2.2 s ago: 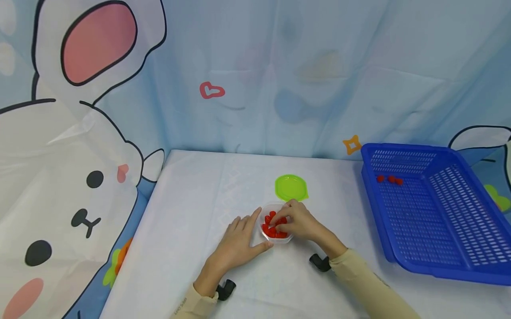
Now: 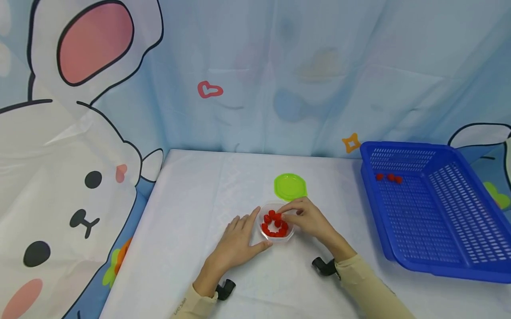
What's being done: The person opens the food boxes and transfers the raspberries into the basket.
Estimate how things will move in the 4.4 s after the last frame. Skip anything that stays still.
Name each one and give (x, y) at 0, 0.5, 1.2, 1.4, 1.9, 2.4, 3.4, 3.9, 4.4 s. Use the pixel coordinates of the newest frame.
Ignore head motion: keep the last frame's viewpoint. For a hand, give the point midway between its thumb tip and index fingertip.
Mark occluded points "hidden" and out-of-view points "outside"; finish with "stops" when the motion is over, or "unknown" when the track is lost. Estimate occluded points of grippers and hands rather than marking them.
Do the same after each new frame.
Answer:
red raspberry: (278, 216) (292, 204) (358, 164) (379, 154) (407, 164) (406, 181) stops
right hand: (294, 214) (307, 201) (373, 163) (391, 153) (421, 163) (419, 183) (384, 144) (340, 164) (297, 202)

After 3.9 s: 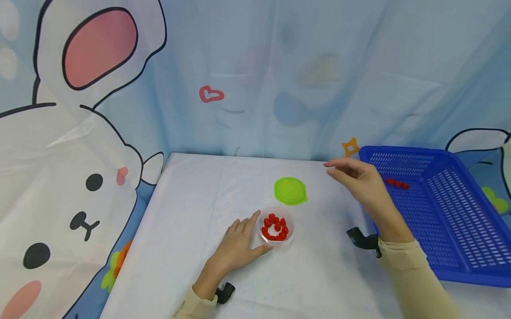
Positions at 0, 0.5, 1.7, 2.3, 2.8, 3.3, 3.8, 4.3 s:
red raspberry: (271, 216) (271, 216) (270, 218) (272, 220) (272, 220) (275, 218) (285, 208) (318, 186)
right hand: (340, 168) (297, 206) (282, 220) (282, 221) (284, 220) (290, 216) (301, 206) (333, 185)

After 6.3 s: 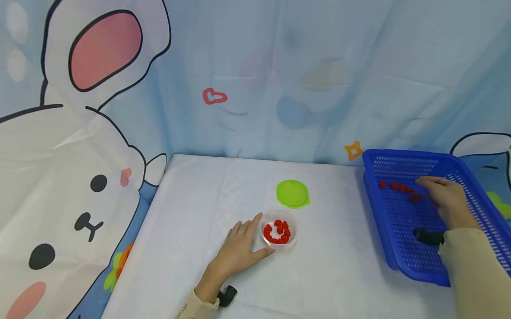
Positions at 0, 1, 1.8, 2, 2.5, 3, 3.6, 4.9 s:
red raspberry: (280, 230) (280, 230) (280, 230) (280, 230) (280, 230) (279, 229) (276, 227) (311, 198)
right hand: (423, 175) (355, 179) (303, 208) (298, 214) (291, 224) (292, 227) (289, 223) (325, 194)

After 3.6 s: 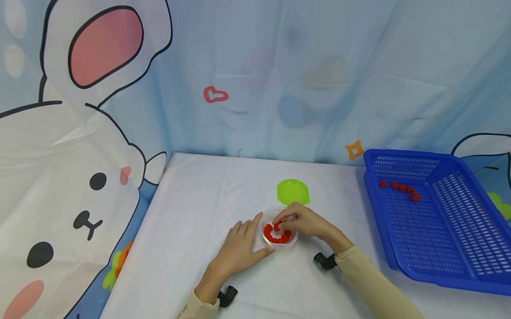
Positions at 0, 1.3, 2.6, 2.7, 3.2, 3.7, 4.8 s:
red raspberry: (277, 227) (313, 198) (395, 184) (394, 185) (388, 190) stops
right hand: (290, 223) (326, 194) (407, 180) (406, 183) (403, 183) (388, 165) (311, 200)

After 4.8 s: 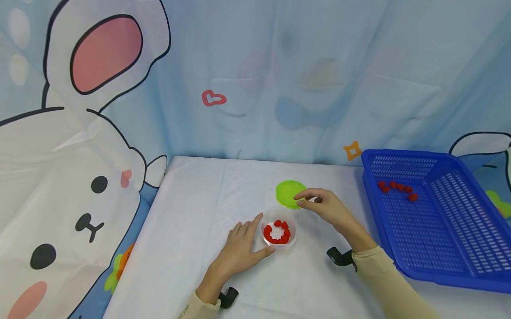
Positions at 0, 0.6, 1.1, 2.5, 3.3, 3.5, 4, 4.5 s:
red raspberry: (268, 229) (268, 229) (268, 229) (272, 226) (282, 218) (289, 213) (324, 190) (380, 166)
right hand: (309, 200) (287, 217) (284, 224) (288, 226) (297, 219) (303, 215) (336, 192) (390, 169)

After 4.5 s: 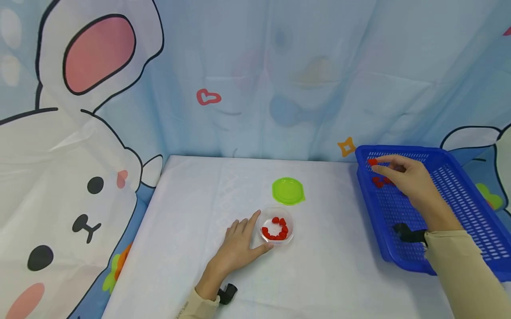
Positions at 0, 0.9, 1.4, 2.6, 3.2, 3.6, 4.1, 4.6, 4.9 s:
red raspberry: (372, 162) (389, 182) (386, 186) stops
right hand: (383, 165) (404, 184) (405, 183) (323, 190) (294, 212) (292, 225) (293, 228) (294, 229) (290, 227)

